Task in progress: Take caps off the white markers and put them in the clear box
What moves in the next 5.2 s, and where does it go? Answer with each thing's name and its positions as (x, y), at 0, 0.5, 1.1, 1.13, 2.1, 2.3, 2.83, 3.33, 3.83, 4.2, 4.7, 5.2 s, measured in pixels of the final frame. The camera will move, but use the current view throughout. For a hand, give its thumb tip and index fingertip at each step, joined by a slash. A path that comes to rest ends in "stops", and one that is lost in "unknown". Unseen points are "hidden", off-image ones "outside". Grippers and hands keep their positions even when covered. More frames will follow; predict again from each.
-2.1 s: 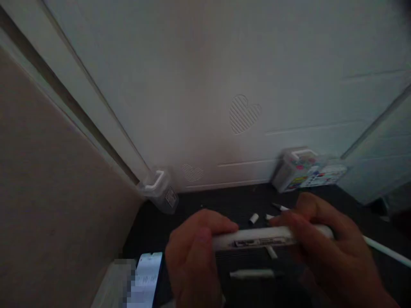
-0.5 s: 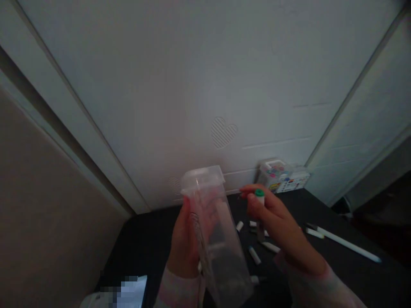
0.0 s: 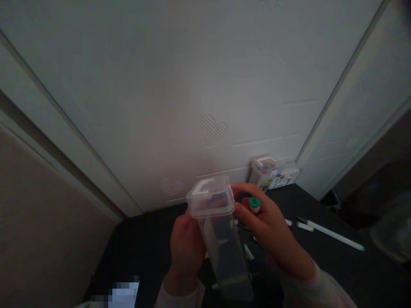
clear plastic box with hinged lid: (220, 235) (219, 253) (219, 253) (219, 253) (202, 232) (205, 226) (192, 222) (190, 254) (200, 214) (204, 210) (209, 216) (214, 213)
white marker with green ends: (254, 210) (256, 218) (255, 223) (255, 223) (236, 225) (236, 222) (226, 218) (226, 233) (229, 207) (242, 205) (262, 201) (245, 200)
left hand: (194, 202)/(211, 193) (202, 201)/(227, 205) (203, 201)/(228, 204) (204, 202)/(228, 204) (169, 212)/(203, 194) (172, 213)/(165, 188) (158, 212)/(167, 192) (152, 199)/(154, 197) (211, 243)/(192, 193) (210, 228)/(199, 192) (216, 231)/(206, 197) (219, 229)/(211, 198)
right hand: (232, 205)/(228, 189) (233, 219)/(228, 203) (235, 220)/(232, 206) (235, 220)/(232, 207) (223, 249)/(211, 194) (220, 252)/(204, 203) (216, 226)/(205, 199) (210, 252)/(196, 219) (211, 224)/(206, 196) (211, 220)/(206, 194) (260, 179)/(251, 179) unknown

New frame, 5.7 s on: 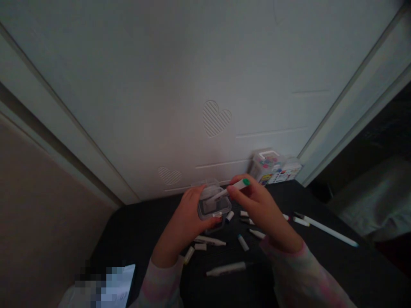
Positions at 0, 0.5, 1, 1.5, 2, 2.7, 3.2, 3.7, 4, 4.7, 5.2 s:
clear plastic box with hinged lid: (214, 208) (211, 214) (213, 215) (216, 213) (217, 212) (215, 209) (214, 208) (213, 207) (209, 211) (207, 211) (202, 212)
white marker with green ends: (228, 191) (204, 199) (204, 200) (203, 201) (204, 200) (205, 207) (209, 195) (217, 193) (213, 197) (211, 200) (192, 202)
left hand: (217, 218)/(208, 187) (209, 209)/(209, 192) (204, 203)/(208, 196) (203, 203)/(205, 197) (205, 202)/(207, 193) (214, 227)/(201, 188) (213, 215)/(209, 192) (213, 216)/(207, 195) (209, 201)/(206, 189) (207, 203)/(211, 197) (194, 202)/(193, 199)
right hand: (230, 188)/(231, 185) (208, 203)/(203, 199) (209, 203)/(204, 199) (226, 195)/(220, 190) (226, 196)/(220, 191) (231, 195)/(225, 189) (230, 195)/(224, 190) (225, 206)/(224, 203) (219, 219)/(219, 217) (215, 223)/(213, 220) (215, 223)/(215, 221)

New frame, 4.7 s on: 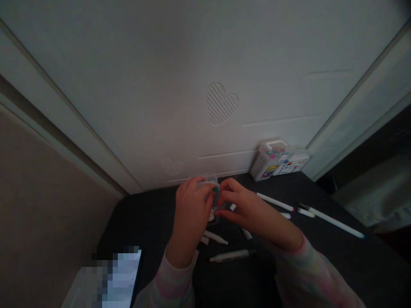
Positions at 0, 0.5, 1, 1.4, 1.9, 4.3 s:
clear plastic box with hinged lid: (211, 201) (207, 202) (207, 203) (207, 198) (207, 197) (206, 193)
white marker with green ends: (215, 191) (195, 192) (194, 194) (195, 188) (195, 187) (198, 191)
left hand: (211, 193)/(214, 187) (198, 192)/(197, 189) (198, 194)/(198, 186) (197, 187)/(198, 182) (198, 186)/(195, 182) (200, 241)/(198, 220)
right hand: (219, 213)/(218, 210) (219, 213)/(220, 211) (222, 210)/(220, 206) (221, 204)/(218, 201) (221, 202)/(218, 200) (222, 233)/(219, 226)

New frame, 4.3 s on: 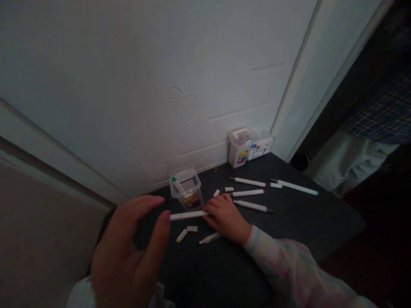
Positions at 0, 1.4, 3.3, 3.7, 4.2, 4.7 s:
white marker with dark chisel tip: (189, 215) (173, 235) (189, 188) (189, 188) (192, 197) (204, 196)
white marker cap: (192, 228) (192, 228) (226, 154) (220, 160) (210, 177) (217, 178)
left hand: (167, 216)/(165, 202) (176, 226)/(174, 236) (178, 194)/(174, 181) (177, 195)/(172, 180) (176, 209)/(172, 194) (190, 200)/(187, 191)
right hand: (204, 218)/(202, 213) (210, 248)/(205, 243) (228, 152)/(228, 141) (219, 162)/(219, 150) (209, 187)/(204, 172) (202, 200)/(198, 179)

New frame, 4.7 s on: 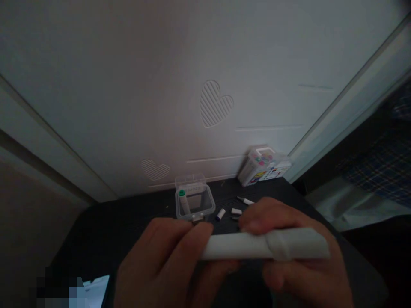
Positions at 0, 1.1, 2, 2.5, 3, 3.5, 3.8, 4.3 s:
clear plastic box with hinged lid: (195, 201) (195, 201) (195, 201) (195, 201) (195, 207) (190, 208) stops
white marker with dark chisel tip: (244, 246) (251, 238) (254, 231) (251, 192) (201, 193) (192, 195) (196, 195) (195, 204)
white marker cap: (299, 244) (277, 193) (275, 186) (280, 168) (208, 179) (195, 188) (198, 190) (196, 202)
left hand: (222, 250)/(214, 229) (239, 237)/(255, 252) (235, 232)/(256, 250) (196, 204)/(195, 193) (194, 213)/(186, 188) (197, 217)/(189, 187) stops
right hand: (269, 282)/(256, 230) (280, 198)/(263, 190) (289, 201)/(278, 163) (265, 185)/(287, 152) (211, 187)/(208, 169) (196, 196)/(189, 185) (200, 193)/(196, 186) (196, 204)/(191, 201)

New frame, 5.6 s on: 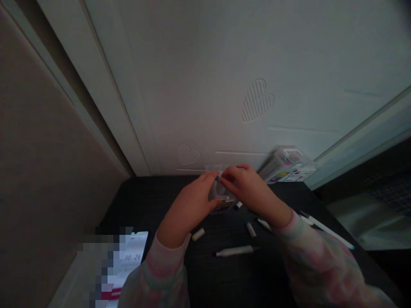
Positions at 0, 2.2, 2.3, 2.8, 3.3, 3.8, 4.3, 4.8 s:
white marker with dark chisel tip: (222, 184) (237, 191) stops
white marker with red and grey tips: (236, 252) (236, 252) (236, 252) (241, 243) (205, 227) (204, 240) (237, 271) (240, 277)
white cap with light blue end: (250, 228) (250, 228) (250, 228) (250, 228) (250, 228) (240, 229) (255, 228) (259, 225)
left hand: (219, 199)/(224, 174) (261, 248)/(266, 232) (268, 258)/(274, 246) (245, 254)/(253, 246) (216, 226)/(216, 219) (205, 219)/(201, 231) (244, 270)/(253, 250) (246, 256)/(258, 254)
right hand: (221, 181)/(222, 180) (274, 266)/(267, 264) (276, 268)/(268, 266) (282, 270)/(275, 269) (290, 243)/(283, 239) (238, 232)/(234, 226) (255, 222)/(250, 224) (263, 218)/(257, 218)

